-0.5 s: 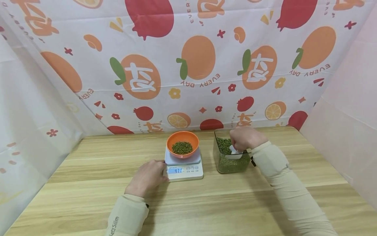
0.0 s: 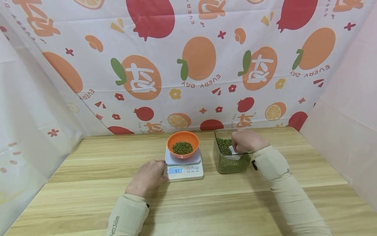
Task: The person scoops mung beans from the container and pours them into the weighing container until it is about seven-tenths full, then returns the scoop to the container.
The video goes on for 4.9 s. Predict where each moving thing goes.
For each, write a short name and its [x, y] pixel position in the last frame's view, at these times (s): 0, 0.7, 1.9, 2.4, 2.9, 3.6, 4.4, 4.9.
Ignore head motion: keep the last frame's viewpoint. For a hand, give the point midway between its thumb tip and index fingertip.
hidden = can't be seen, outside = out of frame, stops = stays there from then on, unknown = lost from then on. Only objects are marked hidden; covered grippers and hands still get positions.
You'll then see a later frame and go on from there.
white plastic scoop: [233, 153] [231, 155] [229, 156] [228, 156] [228, 155] [227, 151] [227, 149] [227, 146]

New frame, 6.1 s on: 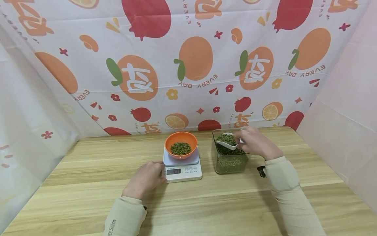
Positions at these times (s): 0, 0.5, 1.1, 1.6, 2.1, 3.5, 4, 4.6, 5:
white plastic scoop: [227, 142] [229, 141] [232, 137] [232, 136] [231, 134] [217, 130] [214, 130] [208, 129] [204, 130]
right hand: [231, 146] [233, 146] [235, 146] [235, 145] [234, 143] [221, 139] [217, 138] [211, 137] [209, 137]

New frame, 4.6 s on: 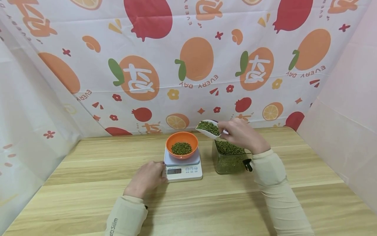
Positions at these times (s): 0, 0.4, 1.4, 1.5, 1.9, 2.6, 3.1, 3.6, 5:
white plastic scoop: [209, 129] [205, 130] [196, 133] [195, 134] [195, 134] [196, 136] [196, 135] [196, 132] [196, 128]
right hand: [212, 137] [210, 136] [198, 139] [197, 139] [196, 139] [195, 141] [194, 138] [194, 135] [195, 126]

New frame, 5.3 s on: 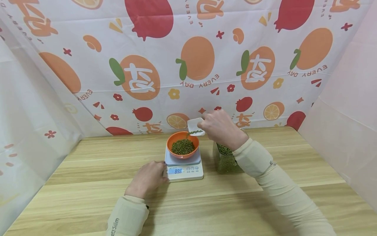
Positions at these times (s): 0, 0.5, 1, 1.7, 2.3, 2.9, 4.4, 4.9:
white plastic scoop: [196, 127] [195, 128] [195, 128] [198, 128] [202, 127] [207, 127] [225, 130] [227, 131]
right hand: [197, 124] [195, 125] [196, 125] [196, 126] [201, 128] [206, 132] [224, 133] [227, 135]

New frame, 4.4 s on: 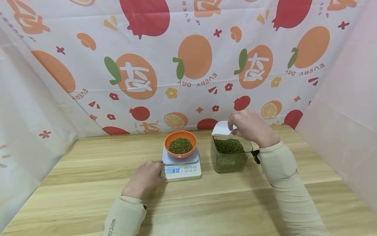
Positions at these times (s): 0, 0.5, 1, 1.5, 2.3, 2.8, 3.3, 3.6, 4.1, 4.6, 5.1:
white plastic scoop: [223, 129] [225, 131] [227, 134] [229, 137] [232, 141] [234, 144] [234, 145] [236, 148] [237, 149] [236, 150] [232, 153]
right hand: [222, 133] [225, 134] [227, 134] [229, 137] [232, 139] [232, 138] [232, 138] [233, 139] [233, 139] [228, 141] [225, 144]

